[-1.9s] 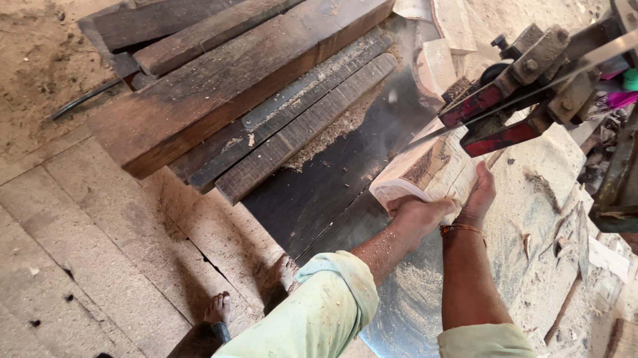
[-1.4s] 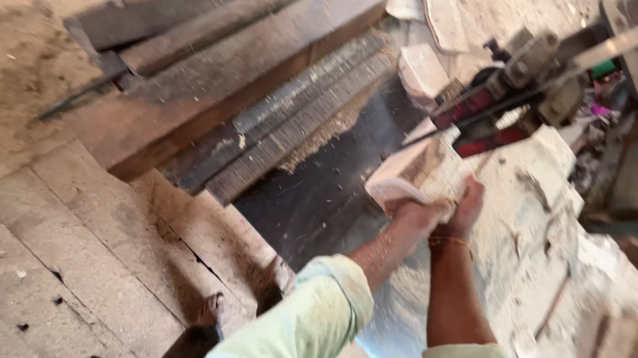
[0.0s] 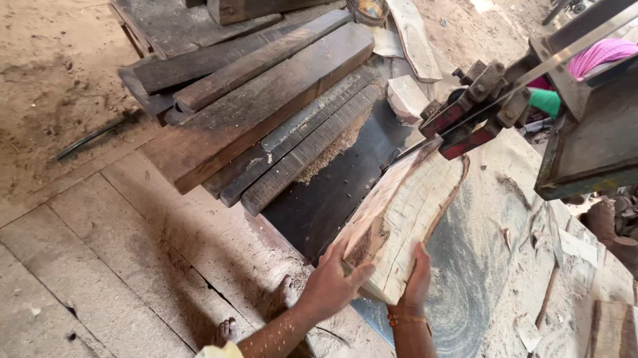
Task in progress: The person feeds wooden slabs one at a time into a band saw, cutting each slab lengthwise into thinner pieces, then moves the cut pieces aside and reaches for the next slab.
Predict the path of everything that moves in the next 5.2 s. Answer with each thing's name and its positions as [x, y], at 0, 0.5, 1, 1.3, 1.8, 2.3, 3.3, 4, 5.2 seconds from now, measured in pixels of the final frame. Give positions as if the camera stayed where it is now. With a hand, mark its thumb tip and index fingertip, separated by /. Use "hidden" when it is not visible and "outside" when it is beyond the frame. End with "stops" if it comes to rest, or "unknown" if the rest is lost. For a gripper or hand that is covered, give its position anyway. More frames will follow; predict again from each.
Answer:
pale wooden slab with bark edges: [404, 214] [414, 196] [416, 192] [418, 188] [418, 188] [420, 184] [418, 181] [420, 177] [418, 171]
left hand: [371, 263]/[345, 237] [383, 232]/[357, 209] [388, 225]/[360, 205] [392, 219]/[364, 200] [398, 216]/[370, 194] [401, 210]/[373, 190] [430, 213]/[418, 212] [436, 209]/[388, 217] [446, 202]/[390, 211]
right hand: [420, 243]/[402, 229] [431, 217]/[415, 203] [435, 210]/[420, 200] [438, 206]/[424, 196] [441, 202]/[427, 191] [445, 197]/[431, 187] [450, 185]/[435, 178] [456, 181]/[439, 171] [463, 174]/[450, 171]

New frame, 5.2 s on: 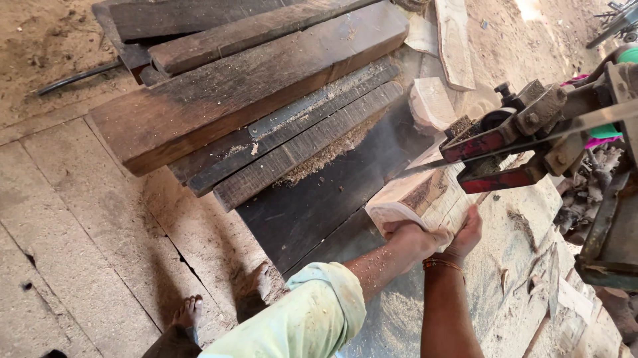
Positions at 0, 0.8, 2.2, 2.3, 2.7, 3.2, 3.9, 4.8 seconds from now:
pale wooden slab with bark edges: [425, 191] [426, 189] [435, 187] [434, 185] [435, 183] [436, 181] stops
left hand: [449, 234]/[384, 228] [456, 233]/[408, 220] [453, 223]/[442, 221] [454, 222]/[442, 221] [457, 220]/[435, 219] [461, 216]/[448, 215] [464, 213]/[447, 214] [465, 205]/[419, 204]
right hand: [476, 206]/[461, 198] [477, 203]/[462, 191] [426, 229]/[471, 211] [427, 228]/[471, 210] [431, 224]/[474, 206] [432, 219]/[478, 204] [437, 213]/[482, 198] [440, 206]/[481, 191]

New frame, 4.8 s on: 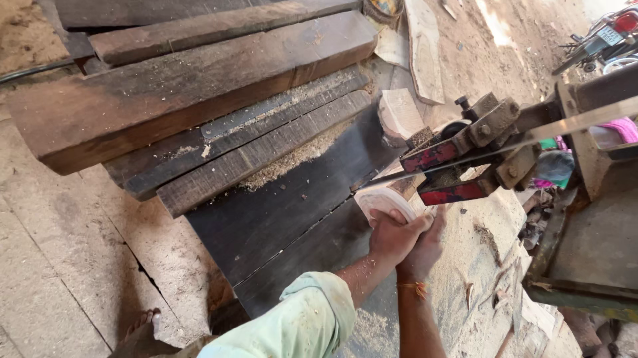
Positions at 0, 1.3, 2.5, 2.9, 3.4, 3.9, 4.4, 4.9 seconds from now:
pale wooden slab with bark edges: [405, 189] [438, 196] outside [373, 348] [355, 351] [360, 351] [373, 357] outside
left hand: [427, 217]/[384, 215] [319, 316]/[311, 304] outside outside outside outside/[251, 348] outside/[302, 323] outside/[316, 330]
right hand: [405, 218]/[444, 203] [451, 208]/[478, 195] outside outside outside outside/[378, 339] [333, 333]/[368, 321] [423, 346]/[407, 302]

